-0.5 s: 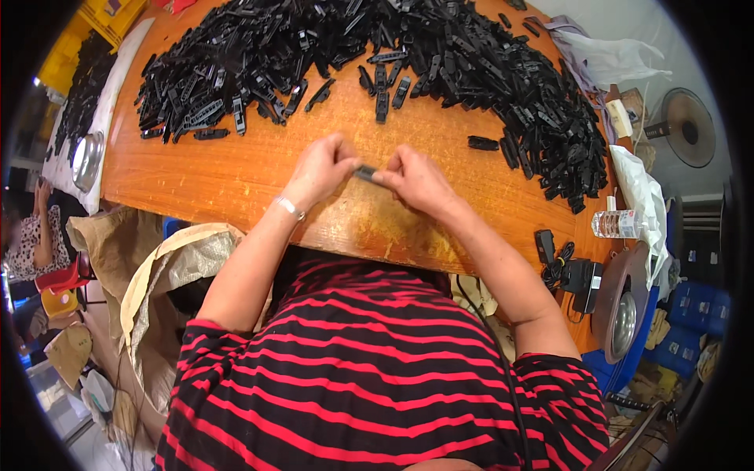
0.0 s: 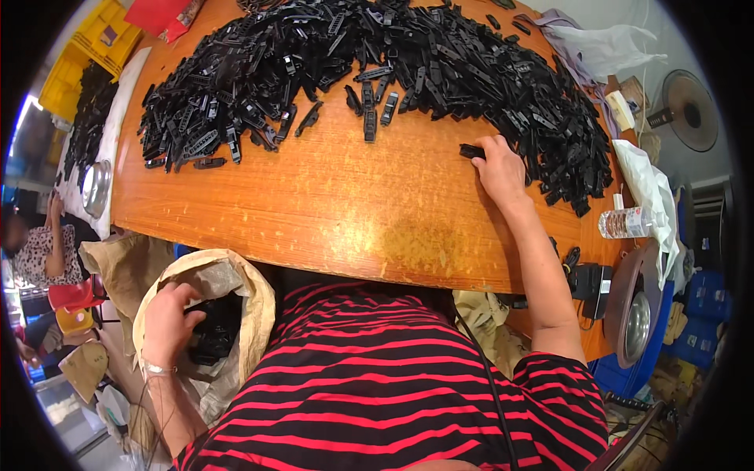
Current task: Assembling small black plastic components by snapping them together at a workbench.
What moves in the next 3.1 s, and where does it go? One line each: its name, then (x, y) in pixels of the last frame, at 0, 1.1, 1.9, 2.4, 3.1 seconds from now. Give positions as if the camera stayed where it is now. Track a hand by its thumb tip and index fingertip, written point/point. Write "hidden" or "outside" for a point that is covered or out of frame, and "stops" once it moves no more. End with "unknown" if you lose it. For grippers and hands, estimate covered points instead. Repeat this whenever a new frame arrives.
black plastic clip base: (474, 152) (363, 181) (368, 182) (370, 182) hidden
narrow black plastic clip piece: (353, 100) (357, 143) (369, 175) (370, 177) hidden
left hand: (200, 312)/(190, 302) (353, 146)/(347, 135) (359, 170)/(353, 169) (360, 175)/(347, 173) (194, 304)/(184, 294)
right hand: (471, 155)/(477, 141) (368, 153)/(375, 146) (378, 170)/(383, 175) (379, 173)/(392, 173) (385, 153)/(391, 152)

